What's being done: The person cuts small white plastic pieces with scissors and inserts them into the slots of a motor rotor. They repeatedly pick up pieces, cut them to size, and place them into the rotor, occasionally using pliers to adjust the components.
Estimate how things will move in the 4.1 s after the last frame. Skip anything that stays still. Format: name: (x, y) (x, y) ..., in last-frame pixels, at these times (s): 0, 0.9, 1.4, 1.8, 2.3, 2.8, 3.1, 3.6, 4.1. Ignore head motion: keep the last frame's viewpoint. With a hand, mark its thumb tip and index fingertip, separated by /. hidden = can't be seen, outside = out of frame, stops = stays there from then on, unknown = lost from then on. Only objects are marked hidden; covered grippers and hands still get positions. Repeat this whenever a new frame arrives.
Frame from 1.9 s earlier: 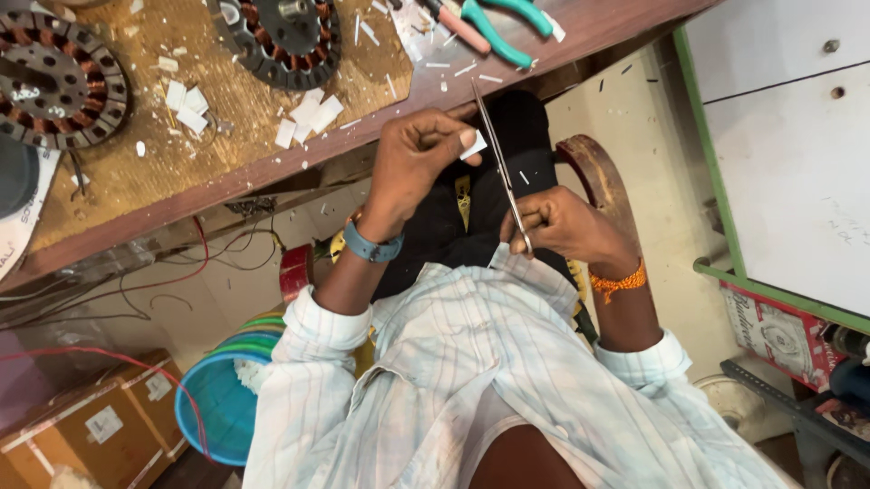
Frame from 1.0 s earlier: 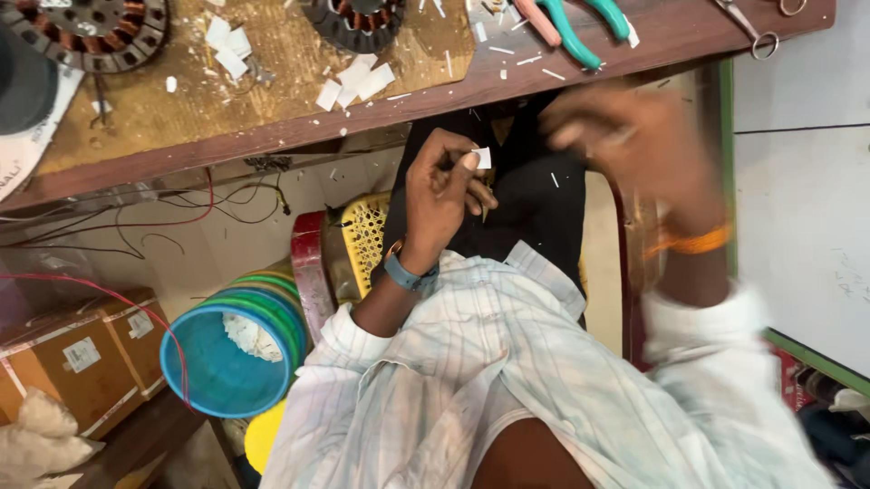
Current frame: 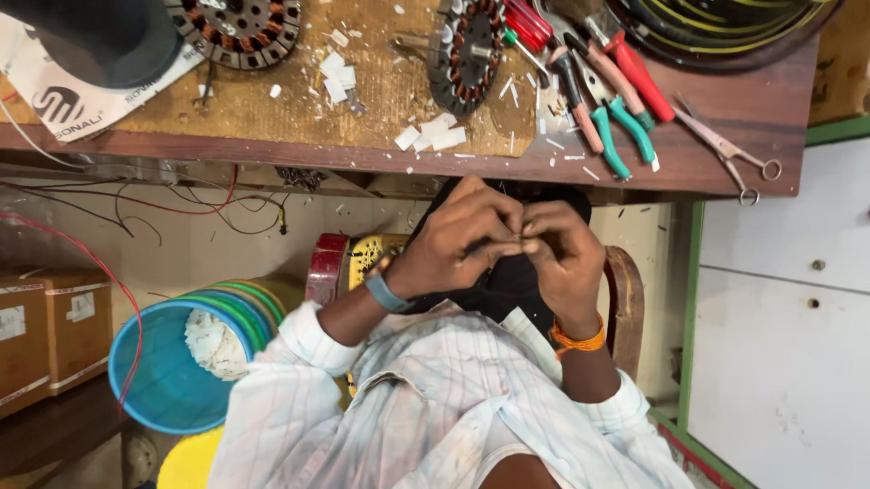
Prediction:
motor rotor with copper coils and white inserts: (466, 52) (457, 29) (425, 33) (424, 26) (429, 35) (438, 29) (440, 21) (456, 54) (456, 54)
small white plastic piece: (522, 239) (463, 83) (437, 23) hidden hidden hidden hidden hidden hidden
small white plastic piece: (406, 137) (406, 137) (406, 137) (406, 137) (406, 137) (406, 137) (406, 137) (406, 137) (391, 151)
left hand: (515, 251)/(504, 241) (459, 80)/(422, 33) (445, 60)/outside (447, 57)/outside (451, 13)/(409, 18) (439, 32)/(411, 6) (433, 12)/(410, 7) (397, 118)/(378, 94) (396, 178)/(384, 142)
right hand: (523, 235)/(533, 228) (472, 89)/(476, 81) (442, 18)/(448, 13) (442, 5)/(447, 6) (478, 84)/(482, 53) (520, 90)/(512, 87) (538, 102)/(524, 106) (476, 153)/(474, 134) (523, 156)/(527, 144)

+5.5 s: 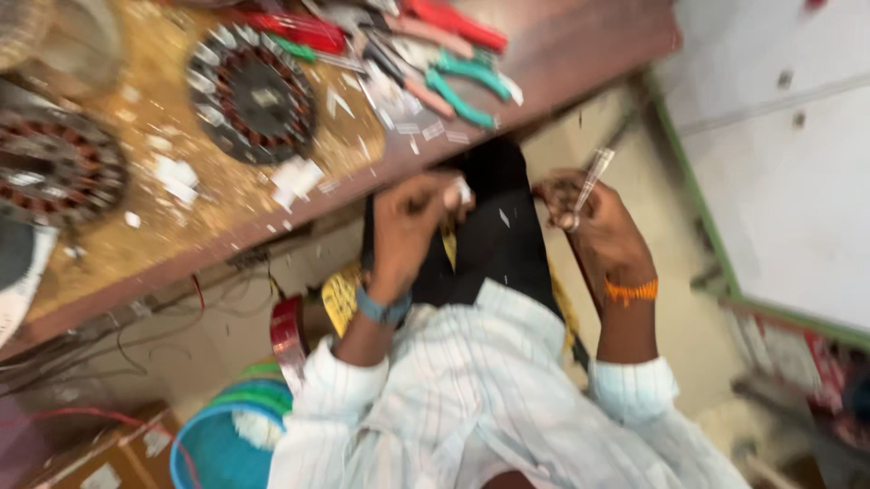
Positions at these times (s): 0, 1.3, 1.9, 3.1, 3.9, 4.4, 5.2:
metal scissors: (601, 160) (493, 211) (492, 209) (583, 45) stops
small white plastic piece: (461, 192) (475, 182) (476, 189) (459, 201) (411, 235) (302, 134) (261, 94)
left hand: (454, 195)/(459, 188) (469, 178)/(471, 175) (471, 182)/(472, 185) (451, 212)/(446, 188) (406, 240)/(409, 247) (301, 138)/(236, 120) (282, 111)/(233, 81)
right hand: (556, 223)/(550, 185) (504, 295)/(482, 260) (497, 290)/(485, 265) (467, 198)/(465, 191) (413, 245)/(420, 234) (317, 135)/(312, 130) (254, 78)/(251, 74)

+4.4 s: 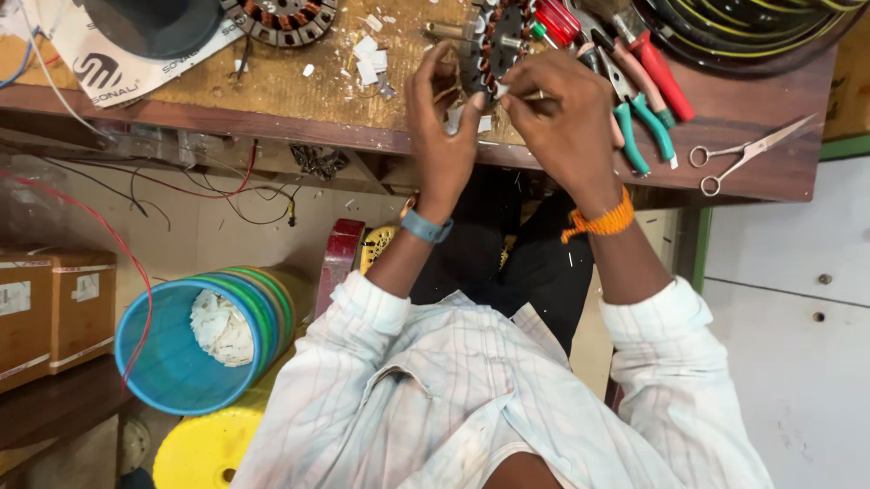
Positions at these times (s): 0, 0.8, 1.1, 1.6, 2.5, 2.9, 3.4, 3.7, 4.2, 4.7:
metal scissors: (753, 149) (753, 149) (753, 149) (753, 149) (753, 149) (753, 149) (753, 149) (739, 149) (753, 248) (562, 246)
motor rotor with copper coils and white inserts: (495, 46) (475, 45) (470, 31) (470, 32) (489, 72) stops
small white plastic piece: (500, 91) (480, 40) (472, 26) hidden hidden hidden hidden hidden hidden hidden
small white plastic piece: hidden hidden hidden hidden (442, 139) (436, 144) (396, 191) (479, 215) (545, 210) (552, 220)
left hand: (482, 93)/(447, 47) (477, 64)/(466, 17) (486, 39)/(448, 12) (465, 26)/(435, 1) (424, 173)/(425, 147) (433, 174)/(426, 151) (393, 200)/(380, 177) (476, 217)/(479, 209) (541, 205)/(546, 200) (551, 215)/(553, 212)
right hand: (510, 98)/(512, 93) (483, 25)/(486, 20) (490, 66)/(497, 35) (525, 116)/(518, 112) (522, 132)/(521, 130) (515, 132)/(513, 132) (703, 175)/(705, 165) (701, 190)/(697, 185) (666, 248)/(674, 234) (532, 335)/(518, 291)

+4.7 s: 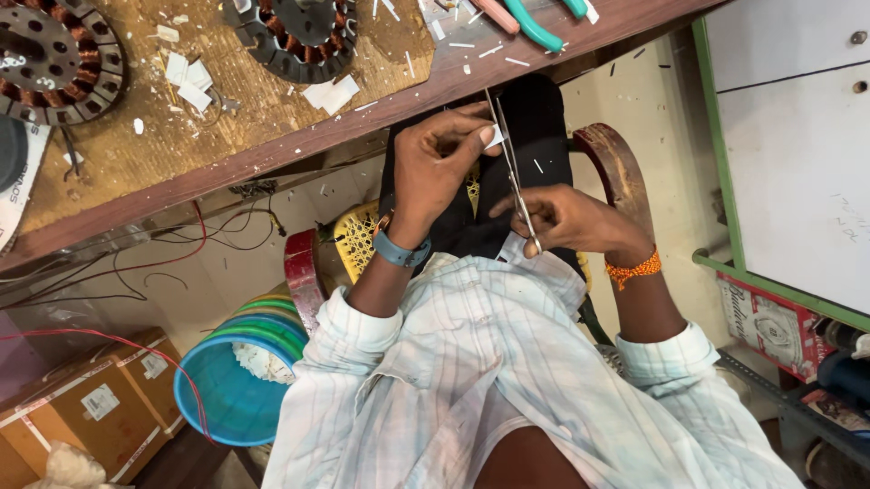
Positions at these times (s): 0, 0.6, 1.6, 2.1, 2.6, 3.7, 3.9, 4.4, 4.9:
metal scissors: (510, 163) (511, 165) (640, 69) outside outside stops
motor rotor with copper coils and white inserts: (292, 24) (292, 24) (292, 24) (292, 24) (292, 24) (292, 24) (292, 24) outside outside
small white plastic piece: (492, 136) (493, 136) (470, 117) (459, 164) (483, 162) (417, 164) (418, 156) (359, 42) outside
left hand: (487, 131)/(491, 125) (488, 130)/(490, 128) (458, 116)/(467, 110) (454, 160)/(452, 160) (476, 160)/(473, 163) (418, 171)/(409, 175) (413, 164)/(405, 170) (362, 64)/(314, 29) (346, 8)/outside
right hand: (519, 265)/(494, 222) (524, 262)/(506, 230) (604, 173)/(596, 142) outside (491, 158)/(489, 145) (422, 184)/(430, 161) (423, 168)/(431, 152) (378, 51)/(375, 39) outside

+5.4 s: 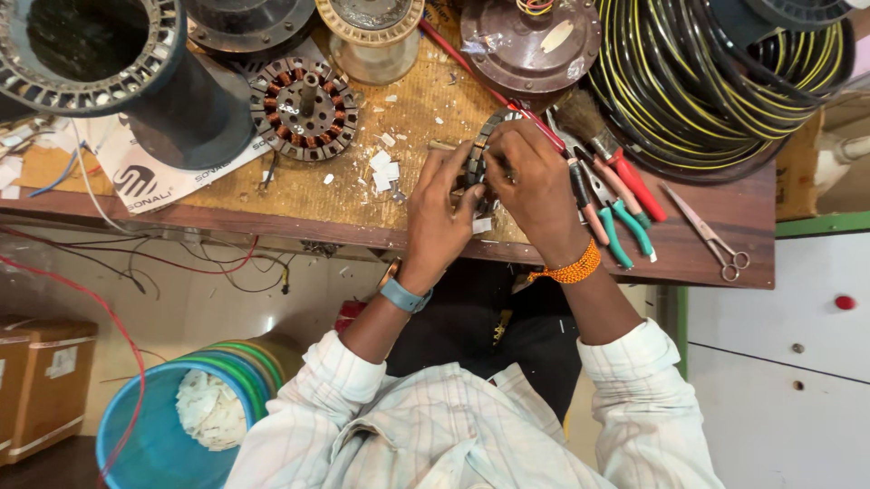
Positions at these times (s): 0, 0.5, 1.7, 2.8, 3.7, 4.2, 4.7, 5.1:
motor rotor with copper coils and white inserts: (489, 149) (477, 160) (502, 185) (484, 170) (486, 164) (488, 198) stops
left hand: (480, 188)/(469, 136) (474, 188)/(469, 136) (493, 167)/(469, 159) (478, 180)/(461, 141) (482, 187)/(460, 132) (446, 219)/(441, 193) (467, 254)/(471, 236) (482, 270)/(467, 241)
right hand: (488, 156)/(496, 149) (483, 160)/(487, 155) (529, 235)/(527, 223) (493, 169)/(493, 153) (542, 199)/(527, 170) (666, 264)/(652, 247) (700, 345)/(692, 335) (694, 349)/(686, 340)

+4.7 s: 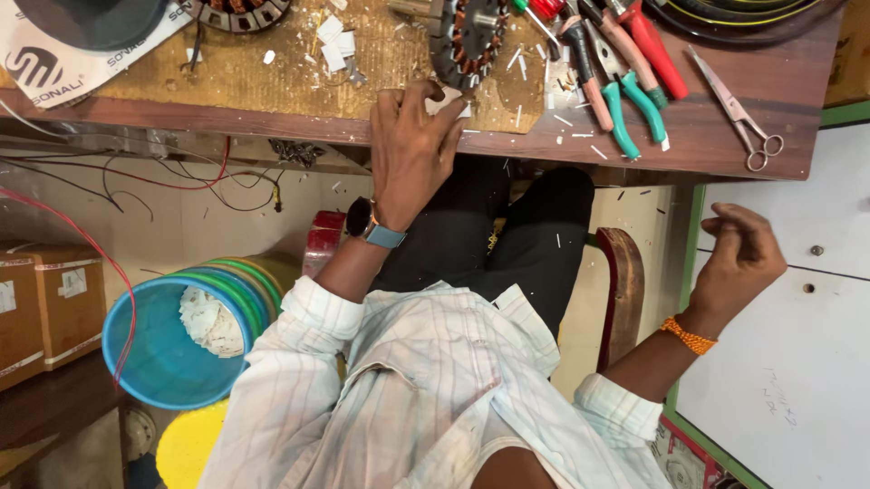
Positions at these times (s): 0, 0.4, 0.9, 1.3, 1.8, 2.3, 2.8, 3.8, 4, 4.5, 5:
metal scissors: (734, 109) (734, 109) (734, 109) (734, 109) (734, 109) (734, 109) (799, 123) (585, 232) (564, 229) stops
small white plastic piece: (443, 101) (446, 108) (435, 98) (426, 90) (402, 75) (397, 60) (440, 173) (574, 195) stops
left hand: (455, 125)/(458, 100) (475, 145)/(456, 109) (447, 161)/(469, 144) (397, 106)/(412, 77) (402, 78)/(390, 55) (392, 61)/(393, 62) (416, 166)/(423, 163) (554, 187)/(558, 180) (555, 188)/(556, 183) stops
right hand: (729, 222)/(720, 211) (720, 227)/(712, 217) (716, 224)/(705, 212) (714, 217)/(704, 206) (720, 226)/(707, 210) (725, 234)/(715, 218) (771, 169)/(801, 144) (536, 307)/(526, 251) (524, 312)/(510, 260) (521, 316)/(513, 261) (527, 302)/(514, 267)

